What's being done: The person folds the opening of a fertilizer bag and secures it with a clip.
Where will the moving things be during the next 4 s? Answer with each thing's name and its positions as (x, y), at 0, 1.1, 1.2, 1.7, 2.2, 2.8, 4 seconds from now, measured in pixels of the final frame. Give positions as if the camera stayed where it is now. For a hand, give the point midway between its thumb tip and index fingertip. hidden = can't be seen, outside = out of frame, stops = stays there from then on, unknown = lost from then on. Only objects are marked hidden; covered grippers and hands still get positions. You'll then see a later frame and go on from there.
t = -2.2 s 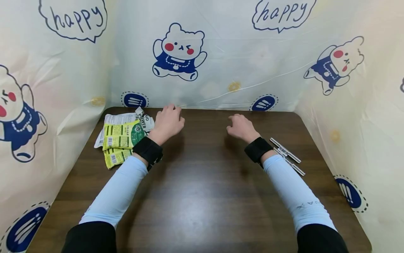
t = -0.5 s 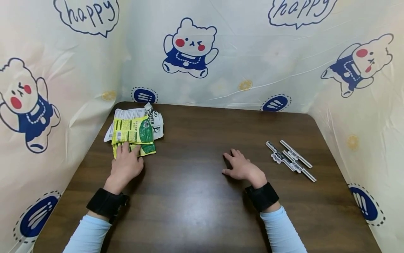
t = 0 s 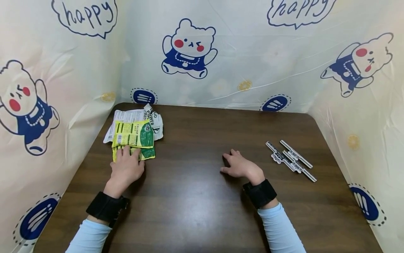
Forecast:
yellow-green fertilizer bag: (134, 153) (135, 153) (136, 153) (138, 157) (138, 158) (140, 160) (150, 165)
yellow-green fertilizer bag: (133, 134) (134, 134) (134, 134) (135, 138) (138, 135) (138, 135) (145, 138)
left hand: (134, 156) (135, 152) (135, 152) (139, 156) (138, 155) (137, 159) (144, 163)

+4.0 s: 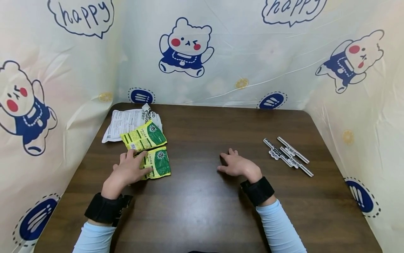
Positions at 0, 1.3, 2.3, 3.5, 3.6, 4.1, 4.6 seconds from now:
yellow-green fertilizer bag: (149, 164) (151, 167) (159, 165) (170, 162) (172, 162) (181, 159) (183, 158)
left hand: (143, 162) (144, 165) (157, 167) (168, 166) (169, 165) (179, 162) (177, 160)

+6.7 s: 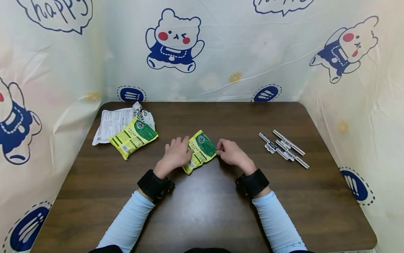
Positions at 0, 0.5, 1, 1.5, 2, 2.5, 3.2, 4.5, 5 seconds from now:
yellow-green fertilizer bag: (197, 153) (195, 155) (194, 157) (194, 156) (198, 144) (199, 144) (198, 144) (197, 146) (197, 147)
left hand: (185, 143) (187, 137) (190, 141) (188, 138) (189, 135) (188, 133) (187, 134) (194, 145) (193, 145)
right hand: (211, 152) (207, 148) (206, 146) (204, 144) (208, 138) (208, 143) (209, 141) (205, 145) (205, 145)

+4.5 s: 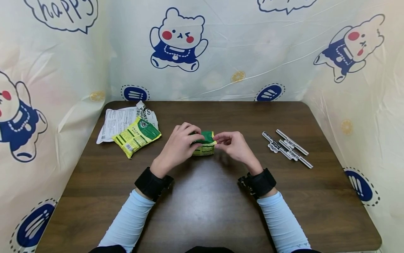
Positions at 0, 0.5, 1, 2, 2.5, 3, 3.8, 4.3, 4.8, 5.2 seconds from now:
left hand: (197, 144) (196, 144) (195, 144) (194, 142) (193, 143) (191, 144) (192, 144) (189, 143) stops

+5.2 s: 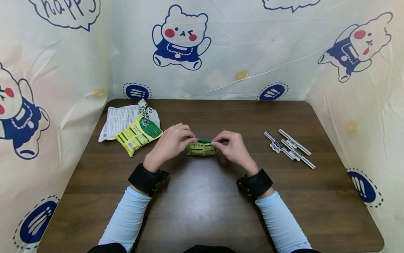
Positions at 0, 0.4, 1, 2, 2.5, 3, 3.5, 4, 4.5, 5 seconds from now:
left hand: (190, 141) (194, 143) (191, 142) (193, 143) (199, 143) (199, 143) (196, 142) (197, 141) (194, 140) (194, 141)

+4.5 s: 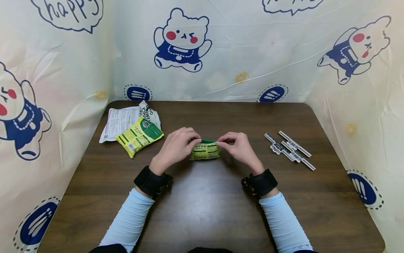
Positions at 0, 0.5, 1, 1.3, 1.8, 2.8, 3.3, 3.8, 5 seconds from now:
long silver metal clip: (277, 146) (277, 146) (277, 146) (277, 146) (277, 146) (276, 144) (262, 139) (255, 140) (248, 138)
right hand: (211, 143) (211, 144) (212, 144) (212, 144) (212, 144) (254, 138) (247, 136) (246, 141) (243, 139)

